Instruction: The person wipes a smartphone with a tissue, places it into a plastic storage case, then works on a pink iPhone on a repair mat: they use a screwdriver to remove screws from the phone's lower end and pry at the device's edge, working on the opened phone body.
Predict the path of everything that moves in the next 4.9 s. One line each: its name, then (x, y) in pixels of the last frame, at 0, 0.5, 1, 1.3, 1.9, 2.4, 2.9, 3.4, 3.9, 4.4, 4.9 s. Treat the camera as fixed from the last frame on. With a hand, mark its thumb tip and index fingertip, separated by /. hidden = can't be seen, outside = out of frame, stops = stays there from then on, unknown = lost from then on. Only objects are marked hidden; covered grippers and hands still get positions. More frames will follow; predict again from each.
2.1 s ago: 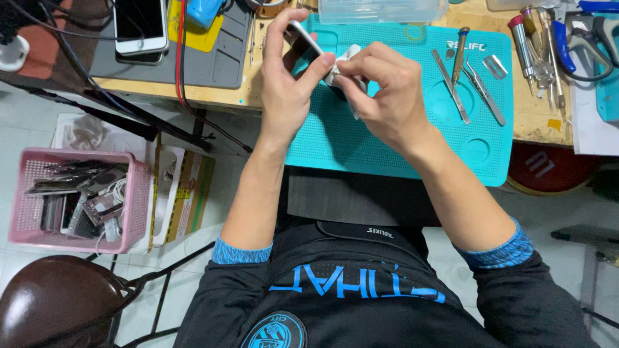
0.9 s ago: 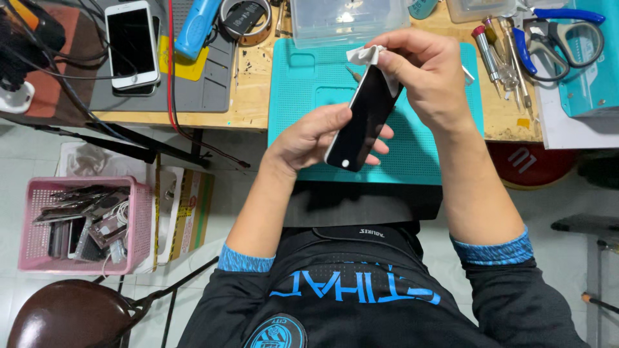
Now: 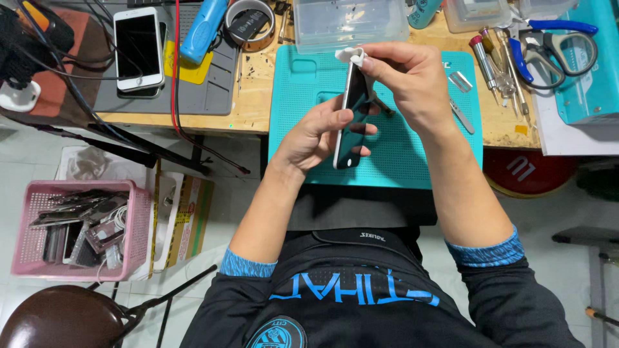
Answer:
silver iPhone: (352, 116) (331, 78) (343, 98) (345, 101) (351, 108) (353, 109) (342, 74) (335, 80) (296, 86) (292, 76) (298, 80)
white tissue: (352, 57) (339, 76) (356, 63) (355, 66) (340, 79) (343, 86) (350, 50) (336, 53) (320, 98) (326, 96) (337, 96)
left hand: (348, 111)/(370, 95) (309, 67)/(354, 63) (346, 82)/(348, 63) (351, 94)/(347, 70) (357, 97)/(354, 82) (358, 103)/(357, 85) (349, 73)/(345, 54) (328, 78)/(316, 44) (294, 61)/(279, 64) (299, 75)/(277, 55) (294, 74)/(289, 58)
right hand: (365, 62)/(357, 48) (334, 101)/(330, 91) (371, 56)/(370, 55) (368, 53)/(373, 49) (355, 76)/(358, 60) (361, 79)/(365, 73) (367, 51)/(366, 31) (349, 61)/(349, 43) (325, 104)/(326, 96) (336, 107)/(334, 92) (344, 106)/(346, 85)

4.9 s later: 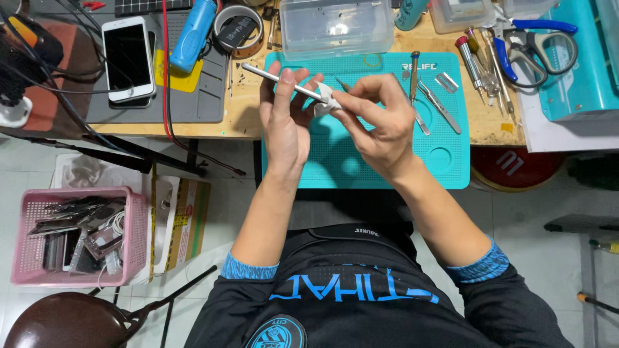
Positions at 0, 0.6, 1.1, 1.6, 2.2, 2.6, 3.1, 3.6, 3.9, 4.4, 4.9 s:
silver iPhone: (288, 84) (303, 76) (318, 82) (319, 76) (311, 78) (292, 66) (280, 93) (302, 101) (301, 94) (327, 90) (347, 112)
white tissue: (326, 101) (348, 80) (364, 85) (361, 79) (354, 81) (339, 74) (321, 96) (341, 107) (343, 116) (367, 116) (380, 87)
left hand: (284, 79)/(279, 62) (302, 64)/(293, 50) (328, 69)/(310, 49) (325, 55)/(314, 49) (305, 59)/(316, 59) (292, 41)/(307, 38) (266, 74)/(285, 72) (286, 82)/(313, 81) (293, 75)/(310, 53) (337, 83)/(321, 63) (351, 103)/(347, 82)
right hand: (334, 110)/(335, 90) (355, 80)/(358, 58) (372, 82)/(377, 64) (374, 74)/(374, 54) (364, 78)/(363, 58) (359, 71)/(359, 50) (331, 94)/(328, 75) (352, 108)/(353, 93) (355, 113)/(350, 100) (371, 111)/(370, 110) (383, 80)/(379, 80)

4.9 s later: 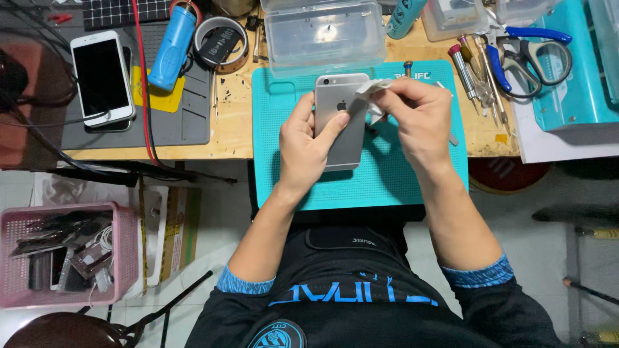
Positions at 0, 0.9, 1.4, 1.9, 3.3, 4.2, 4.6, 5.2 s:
silver iPhone: (339, 121) (330, 131) (313, 130) (313, 130) (313, 130) (318, 126) (315, 129) (314, 103)
white tissue: (372, 95) (367, 105) (357, 104) (357, 104) (357, 104) (347, 97) (371, 94) (415, 74)
brass screwdriver: (358, 115) (358, 115) (358, 115) (358, 115) (358, 115) (346, 103) (388, 87) (421, 84)
left hand: (344, 117)/(338, 95) (337, 125)/(323, 87) (256, 115)/(245, 100) (267, 199)/(269, 183) (268, 212)/(262, 201) (342, 143)/(306, 81) (332, 138)/(299, 78) (327, 127)/(314, 118)
right hand: (375, 92)/(371, 92) (376, 99)/(375, 84) (487, 106)/(482, 113) (437, 215)/(431, 190) (448, 200)/(437, 190) (347, 120)/(358, 108) (388, 99)/(398, 94) (410, 88)/(419, 79)

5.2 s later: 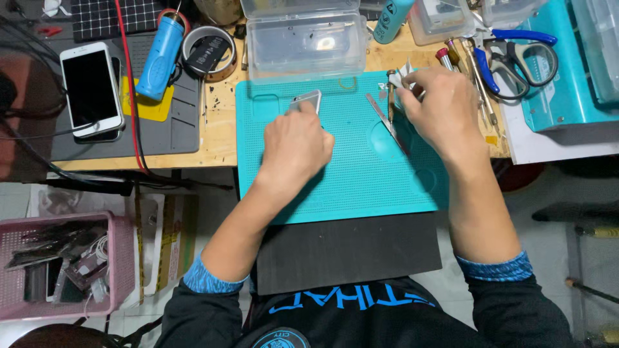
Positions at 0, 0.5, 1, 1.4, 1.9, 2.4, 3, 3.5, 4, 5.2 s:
silver iPhone: (306, 108) (302, 132) (332, 119) (311, 120) (317, 120) (311, 107) (302, 40) (307, 45) (307, 45) (319, 112)
clear plastic case: (307, 46) (307, 46) (307, 46) (307, 46) (307, 46) (307, 46) (307, 46) (306, 45) (305, 44) (322, 101)
left hand: (319, 132)/(306, 124) (281, 132)/(286, 120) (335, 151)/(314, 93) (305, 114)/(329, 104) (311, 119)/(304, 95) (289, 110)/(287, 87) (279, 83)/(248, 51) (270, 60)/(247, 35) (250, 59)/(257, 56) (286, 106)/(299, 102)
right hand: (400, 92)/(409, 82) (340, 117)/(338, 97) (354, 110)/(347, 110) (341, 129)/(342, 117) (346, 142)/(344, 138) (330, 152)/(338, 106) (338, 60)/(327, 21) unknown

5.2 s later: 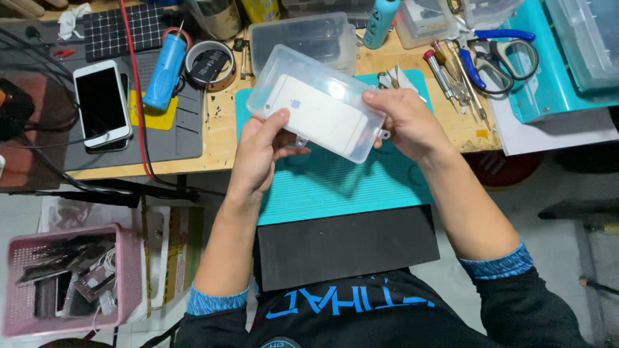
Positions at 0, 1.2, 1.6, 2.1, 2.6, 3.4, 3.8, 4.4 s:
silver iPhone: (315, 115) (338, 105) (327, 112) (361, 106) (362, 115) (380, 116) (431, 100) (444, 23)
clear plastic case: (317, 103) (341, 95) (332, 100) (365, 97) (370, 106) (391, 105) (446, 85) (451, 22)
left hand: (283, 110)/(296, 106) (312, 124)/(324, 122) (319, 124)/(322, 116) (350, 119)/(353, 115) (328, 106)/(325, 94) (334, 107)/(331, 91) (337, 95)/(335, 75) (342, 126)/(337, 106)
right hand: (371, 96)/(359, 112) (395, 108)/(371, 123) (389, 126)/(371, 134) (416, 129)/(398, 129) (418, 135)/(405, 133) (423, 139)/(411, 122) (470, 132)/(459, 115) (456, 41)/(444, 44)

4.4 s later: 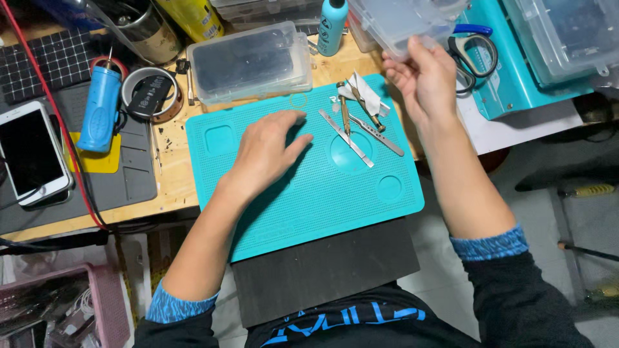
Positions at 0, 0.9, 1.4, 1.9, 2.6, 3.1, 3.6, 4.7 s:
clear plastic case: (406, 21) (382, 16) stops
clear plastic case with dark contents: (248, 61) (248, 61) (248, 61) (252, 41) (266, 52) (261, 57) stops
left hand: (309, 139)/(301, 117) (313, 142)/(306, 118) (285, 115)/(279, 101) (225, 67)/(219, 40) (265, 83)/(247, 41) (289, 107)/(277, 80) (334, 131)/(325, 112) (263, 147)/(273, 176)
right hand: (416, 36)/(405, 38) (378, 45)/(373, 36) (368, 76)/(379, 68) (338, 101)/(349, 92) unknown

